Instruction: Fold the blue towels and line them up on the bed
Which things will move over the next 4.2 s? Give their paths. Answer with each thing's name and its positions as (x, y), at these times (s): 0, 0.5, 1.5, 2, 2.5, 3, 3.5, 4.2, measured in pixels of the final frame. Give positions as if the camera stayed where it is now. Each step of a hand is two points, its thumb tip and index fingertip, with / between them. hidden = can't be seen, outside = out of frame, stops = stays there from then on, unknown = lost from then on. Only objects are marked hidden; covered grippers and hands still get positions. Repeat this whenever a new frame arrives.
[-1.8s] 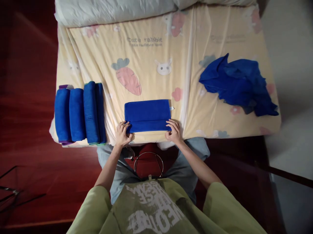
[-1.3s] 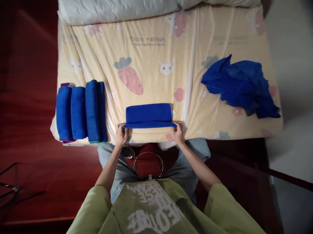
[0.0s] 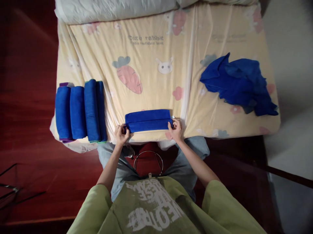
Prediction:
folded blue towel: (149, 121) (148, 122) (147, 127) (146, 123) (147, 126) (147, 126) (137, 131) (77, 119)
left hand: (127, 128)/(126, 126) (128, 133)/(130, 125) (122, 134)/(125, 129) (122, 123)/(122, 122) (128, 132)/(132, 127) (128, 131)/(132, 126) (122, 149)/(129, 143) (84, 144)/(86, 138)
right hand: (169, 123)/(171, 120) (169, 126)/(164, 121) (170, 129)/(167, 125) (167, 122)/(167, 123) (167, 129)/(161, 124) (167, 128)/(161, 123) (159, 117)/(152, 116) (78, 91)/(79, 93)

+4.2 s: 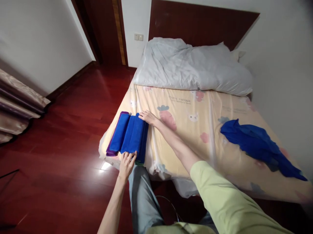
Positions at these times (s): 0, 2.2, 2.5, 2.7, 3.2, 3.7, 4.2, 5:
long blue towel: (259, 142) hidden hidden (251, 142) (204, 163) (204, 163) (195, 164) (201, 171)
left hand: (134, 157)/(139, 152) (183, 159)/(182, 157) (184, 160)/(184, 158) (187, 165)/(187, 165) (185, 214)/(182, 206) (194, 212)/(189, 209) (186, 211)/(183, 205) (202, 225)/(196, 212)

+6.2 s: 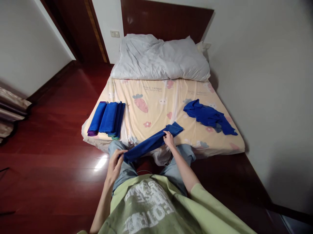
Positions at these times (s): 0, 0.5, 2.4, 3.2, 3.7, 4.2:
long blue towel: (150, 143) (142, 143) (142, 129) (167, 132) (170, 130) (169, 127)
left hand: (123, 155)/(127, 152) (111, 157)/(115, 153) (75, 116)/(72, 116) (108, 109)/(105, 111) (106, 112)/(106, 115) (124, 100)/(121, 102)
right hand: (164, 136)/(162, 132) (171, 128)/(168, 127) (209, 123)/(208, 123) (231, 126)/(233, 127) (242, 135)/(244, 134) (222, 117)/(224, 116)

